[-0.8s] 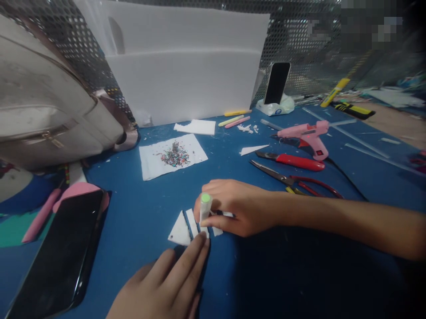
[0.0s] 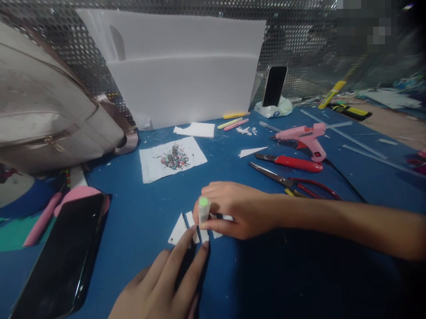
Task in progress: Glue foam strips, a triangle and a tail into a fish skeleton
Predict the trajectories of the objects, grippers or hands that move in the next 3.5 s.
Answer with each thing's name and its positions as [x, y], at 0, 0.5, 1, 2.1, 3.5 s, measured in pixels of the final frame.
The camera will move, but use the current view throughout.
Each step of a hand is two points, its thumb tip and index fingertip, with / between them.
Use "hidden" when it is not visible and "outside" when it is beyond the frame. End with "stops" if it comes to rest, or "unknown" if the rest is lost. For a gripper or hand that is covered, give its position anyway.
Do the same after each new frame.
white glue stick with green end: [204, 213] [203, 209] [206, 197] [204, 210] [222, 183]
right hand: [201, 231]/[202, 230] [201, 229]/[201, 229] [201, 219]/[201, 224] [202, 224]/[200, 227] [215, 209]/[213, 212]

